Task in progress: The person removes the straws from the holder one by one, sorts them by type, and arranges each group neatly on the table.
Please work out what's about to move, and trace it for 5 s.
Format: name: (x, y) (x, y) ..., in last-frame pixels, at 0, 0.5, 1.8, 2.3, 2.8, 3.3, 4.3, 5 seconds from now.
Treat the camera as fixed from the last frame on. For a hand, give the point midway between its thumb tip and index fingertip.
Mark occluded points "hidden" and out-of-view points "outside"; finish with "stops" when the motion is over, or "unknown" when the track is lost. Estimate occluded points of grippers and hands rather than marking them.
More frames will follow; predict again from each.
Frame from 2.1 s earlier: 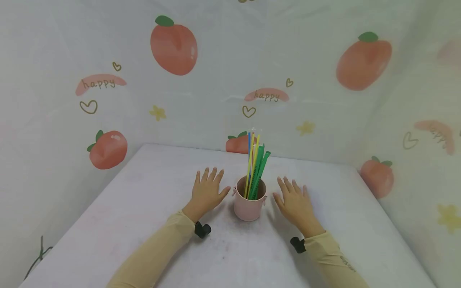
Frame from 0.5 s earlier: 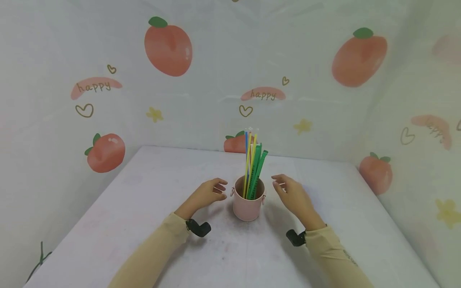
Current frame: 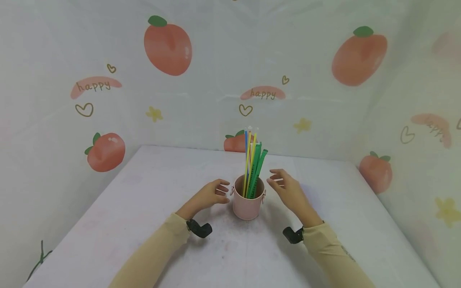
left hand: (228, 193) (230, 197) (234, 201) (235, 204) (234, 206) stops
right hand: (267, 176) (265, 171) (259, 172) (258, 173) (258, 173) (257, 174) (256, 174) (259, 171)

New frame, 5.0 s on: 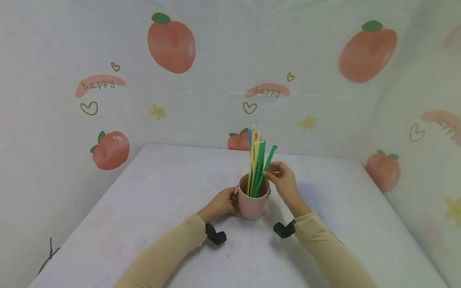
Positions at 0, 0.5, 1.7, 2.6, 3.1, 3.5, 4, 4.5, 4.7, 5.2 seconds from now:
green wrapped straw: (265, 170) (272, 168) (296, 156) (283, 180) (280, 189) (278, 194) (277, 198) stops
right hand: (264, 169) (272, 164) (302, 140) (286, 163) (280, 174) (278, 179) (276, 185) stops

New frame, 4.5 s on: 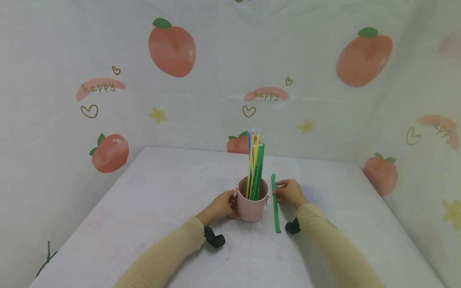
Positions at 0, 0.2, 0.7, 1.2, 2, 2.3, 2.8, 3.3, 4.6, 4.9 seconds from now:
right hand: (274, 190) (274, 190) (274, 191) (274, 191) (273, 190) (274, 190) (274, 190) (274, 190) (265, 162) (261, 167)

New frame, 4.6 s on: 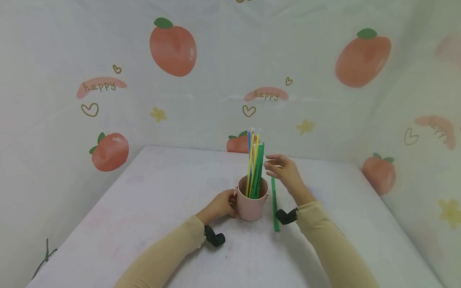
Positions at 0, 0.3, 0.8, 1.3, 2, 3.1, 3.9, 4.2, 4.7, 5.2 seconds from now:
green wrapped straw: (260, 170) (260, 170) (260, 170) (260, 170) (263, 169) (264, 167) (269, 162) (272, 159) (281, 150) (295, 148)
right hand: (265, 161) (261, 167) (258, 172) (258, 173) (260, 171) (263, 169) (268, 162) (271, 157) (283, 145) (298, 143)

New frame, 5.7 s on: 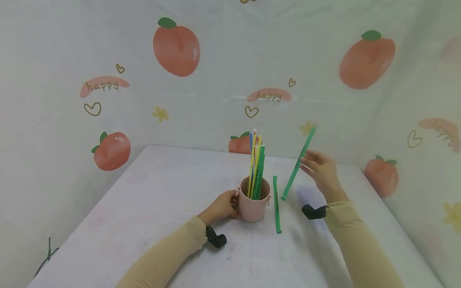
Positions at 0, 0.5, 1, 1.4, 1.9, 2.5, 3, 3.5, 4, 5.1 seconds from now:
green wrapped straw: (299, 163) (295, 184) (289, 198) (286, 202) (284, 204) stops
right hand: (302, 156) (298, 171) (289, 184) (285, 188) (284, 190) (283, 193) stops

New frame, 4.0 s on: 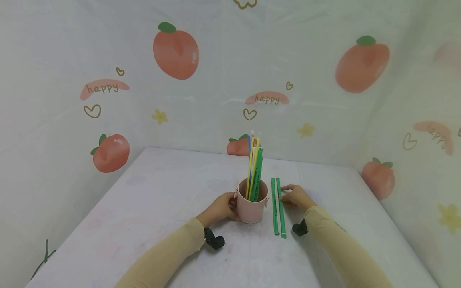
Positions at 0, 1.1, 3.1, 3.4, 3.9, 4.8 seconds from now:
right hand: (281, 196) (281, 196) (259, 168) (257, 170) (256, 172) (254, 175)

